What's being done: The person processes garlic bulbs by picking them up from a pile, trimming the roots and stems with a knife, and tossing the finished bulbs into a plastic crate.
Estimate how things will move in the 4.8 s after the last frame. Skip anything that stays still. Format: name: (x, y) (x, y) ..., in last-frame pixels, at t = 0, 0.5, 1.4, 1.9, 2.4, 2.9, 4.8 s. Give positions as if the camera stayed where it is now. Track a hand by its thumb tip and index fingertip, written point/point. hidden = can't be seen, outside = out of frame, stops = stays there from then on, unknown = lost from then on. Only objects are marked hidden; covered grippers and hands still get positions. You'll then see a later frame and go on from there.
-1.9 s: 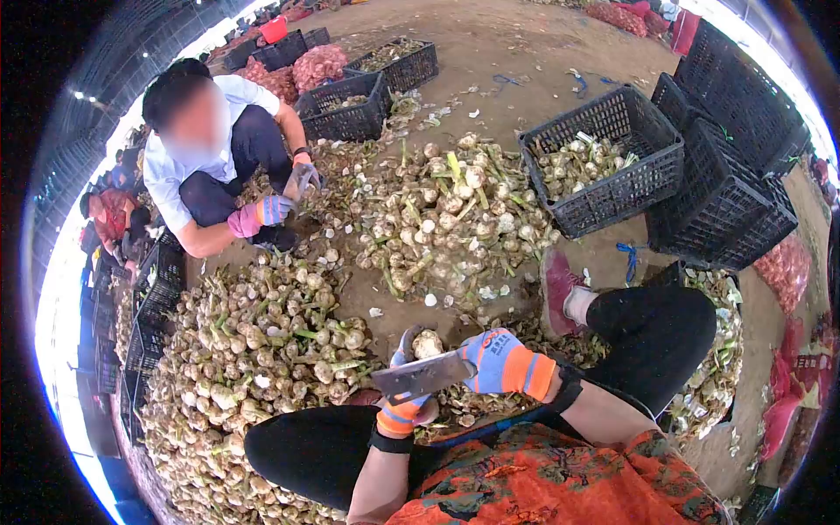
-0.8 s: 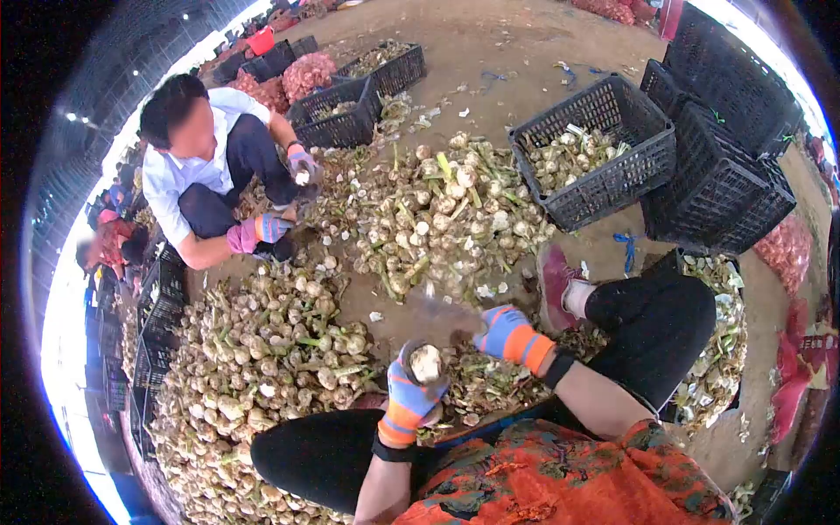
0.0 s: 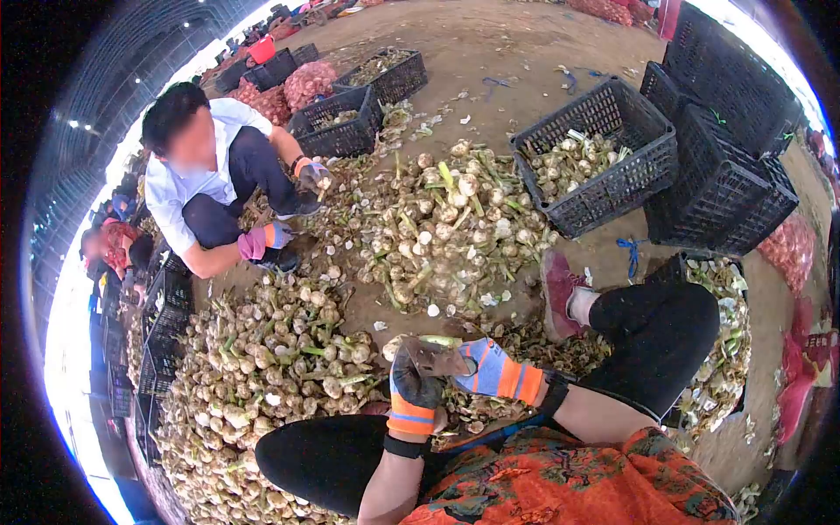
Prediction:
cleaver knife: (436, 357) (439, 335) (551, 256) (511, 270) (472, 306) (427, 382) (507, 268)
garlic bulb: hidden hidden hidden (455, 302) (426, 338) (434, 352) hidden
left hand: (416, 346)/(419, 341) (404, 342)/(408, 342) (442, 312)/(443, 303) (454, 306)/(448, 298) (410, 333)/(419, 320) (430, 347)/(432, 336) (408, 283)/(414, 279)
right hand: (448, 373)/(438, 362) (464, 362)/(470, 347) (537, 285)/(514, 289) (503, 303)/(498, 302) (483, 337)/(484, 319) (475, 387)/(475, 366) (492, 300)/(472, 319)

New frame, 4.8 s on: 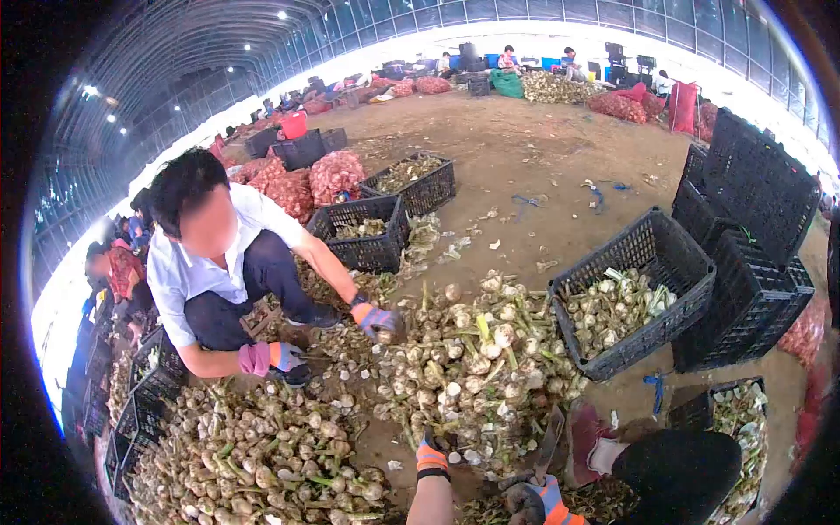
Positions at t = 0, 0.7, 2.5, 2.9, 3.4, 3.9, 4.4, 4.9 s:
cleaver knife: (549, 442) outside (497, 487) (555, 451) (539, 442) (558, 443) (554, 451) outside
garlic bulb with thick stem: hidden (449, 517) outside hidden hidden hidden hidden hidden
garlic bulb: hidden hidden hidden hidden hidden hidden (450, 472) outside
left hand: (432, 433)/(439, 429) (413, 509)/(447, 502) outside (361, 446)/(357, 437) (449, 473)/(448, 458) (417, 478)/(422, 473) (450, 479)/(443, 455) outside/(461, 524)
right hand: (532, 475)/(508, 491) outside (493, 502)/(493, 494) (518, 494)/(515, 506) (514, 478)/(504, 488) (520, 492)/(515, 496) (522, 496)/(516, 495) outside

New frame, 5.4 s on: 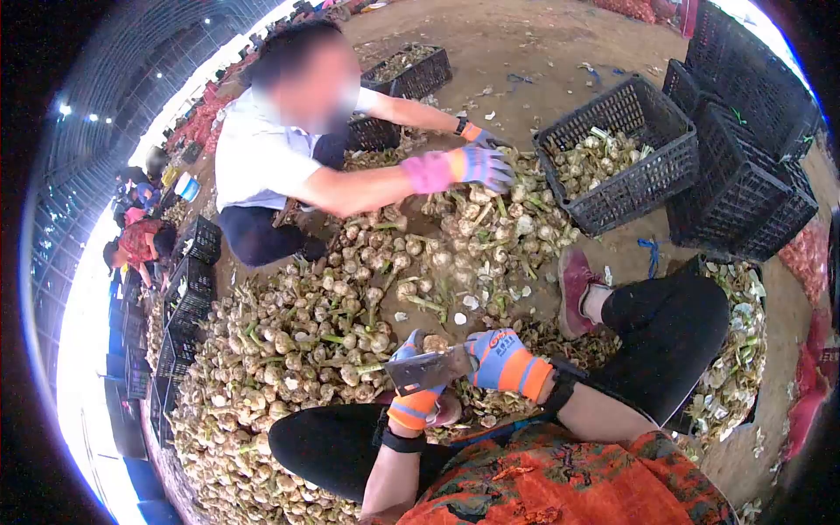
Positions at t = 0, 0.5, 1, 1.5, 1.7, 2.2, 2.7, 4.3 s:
cleaver knife: (428, 369) (489, 300) (435, 359) (576, 260) (581, 262) (552, 294) (499, 356) (433, 400)
garlic bulb: (436, 345) (422, 370) (390, 352) hidden hidden hidden hidden hidden
garlic bulb: hidden hidden hidden hidden hidden hidden (415, 319) (438, 374)
left hand: (455, 355)/(436, 337) (434, 365)/(419, 345) (414, 357)/(417, 351) (330, 342)/(335, 335) (434, 345)/(435, 341) (452, 364)/(443, 345) (409, 319)/(413, 312) (454, 383)/(436, 361)
right hand: (470, 376)/(473, 355) (493, 334)/(500, 325) (450, 379)/(449, 371) (528, 297)/(521, 300) (516, 307)/(511, 306) (496, 340)/(495, 332) (473, 393)/(463, 387) (481, 406)/(483, 385)

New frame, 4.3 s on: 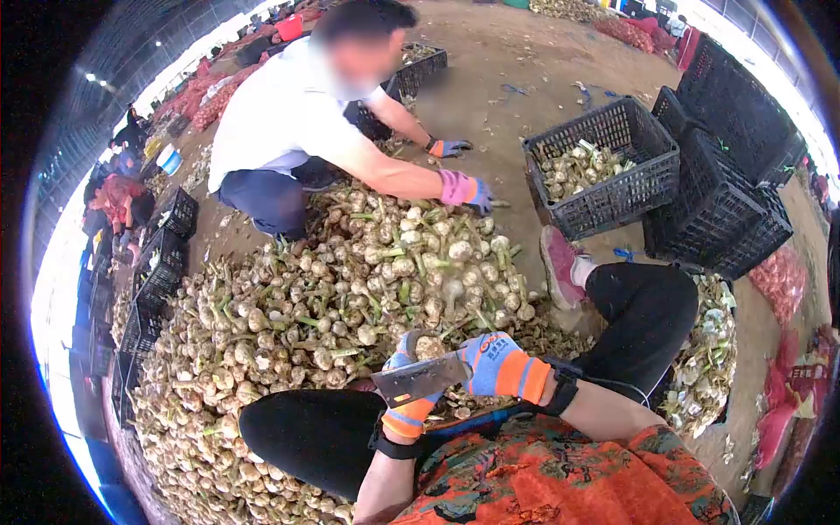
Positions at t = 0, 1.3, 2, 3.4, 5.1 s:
cleaver knife: (420, 378) (551, 257) (525, 254) (393, 398) (488, 268)
garlic bulb: hidden hidden (389, 277) (393, 375) hidden
left hand: (445, 358)/(427, 335) (280, 330)/(278, 316) (408, 283)/(401, 270) (417, 380)/(390, 360) (372, 310)/(369, 307)
right hand: (469, 385)/(470, 365) (514, 292)/(498, 300) (483, 298)/(477, 298) (438, 401)/(437, 377) (467, 302)/(457, 310)

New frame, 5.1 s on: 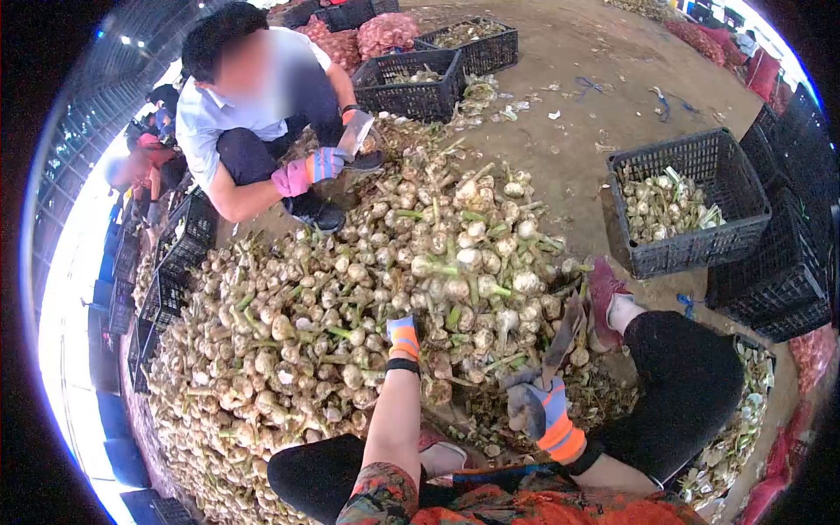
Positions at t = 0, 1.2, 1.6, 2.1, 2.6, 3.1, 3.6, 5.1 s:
cleaver knife: (563, 336) (429, 460) (439, 445) (477, 369) (443, 425) (439, 389) (393, 482) (553, 339)
garlic bulb: hidden (440, 429) (439, 430) (428, 444) (372, 441) hidden hidden hidden
large garlic bulb: hidden hidden hidden hidden hidden (348, 432) (381, 467) hidden
left hand: (413, 327)/(410, 323) (442, 434)/(429, 412) (456, 442)/(431, 428) (446, 458)/(417, 432) (395, 443)/(402, 436) (342, 440)/(324, 423) (401, 478)/(373, 445) (353, 403)/(353, 391)
right hand: (532, 374)/(518, 378) (480, 474)/(484, 450) (477, 459)/(486, 438) (490, 412)/(498, 394) (446, 444)/(441, 435) (446, 417)/(439, 412) (446, 484)/(446, 460) (513, 381)/(507, 379)

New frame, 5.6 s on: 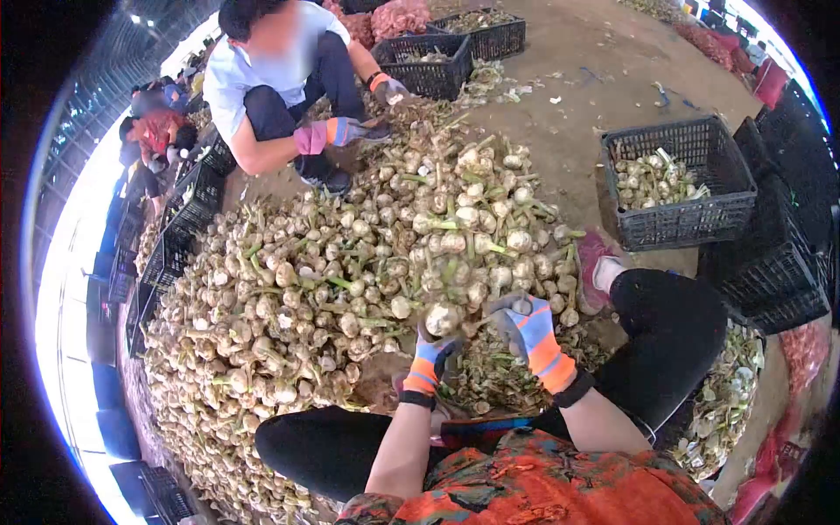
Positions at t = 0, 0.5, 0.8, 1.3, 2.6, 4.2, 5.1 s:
cleaver knife: (512, 278) (481, 307) (556, 273) (512, 274) (527, 274) (519, 312) (571, 269)
garlic bulb: (442, 319) (363, 362) hidden hidden hidden hidden hidden
left hand: (447, 331)/(438, 313) (365, 334)/(369, 321) (243, 349)/(250, 326) (408, 300)/(406, 293) (390, 279)/(392, 282) (435, 340)/(437, 338) (438, 306)/(435, 294)
right hand: (501, 308)/(496, 306) (505, 345)/(509, 333) (523, 316)/(513, 310) (492, 309)/(487, 301) (509, 313)/(503, 309) (500, 359)/(499, 352) (530, 309)/(524, 307)

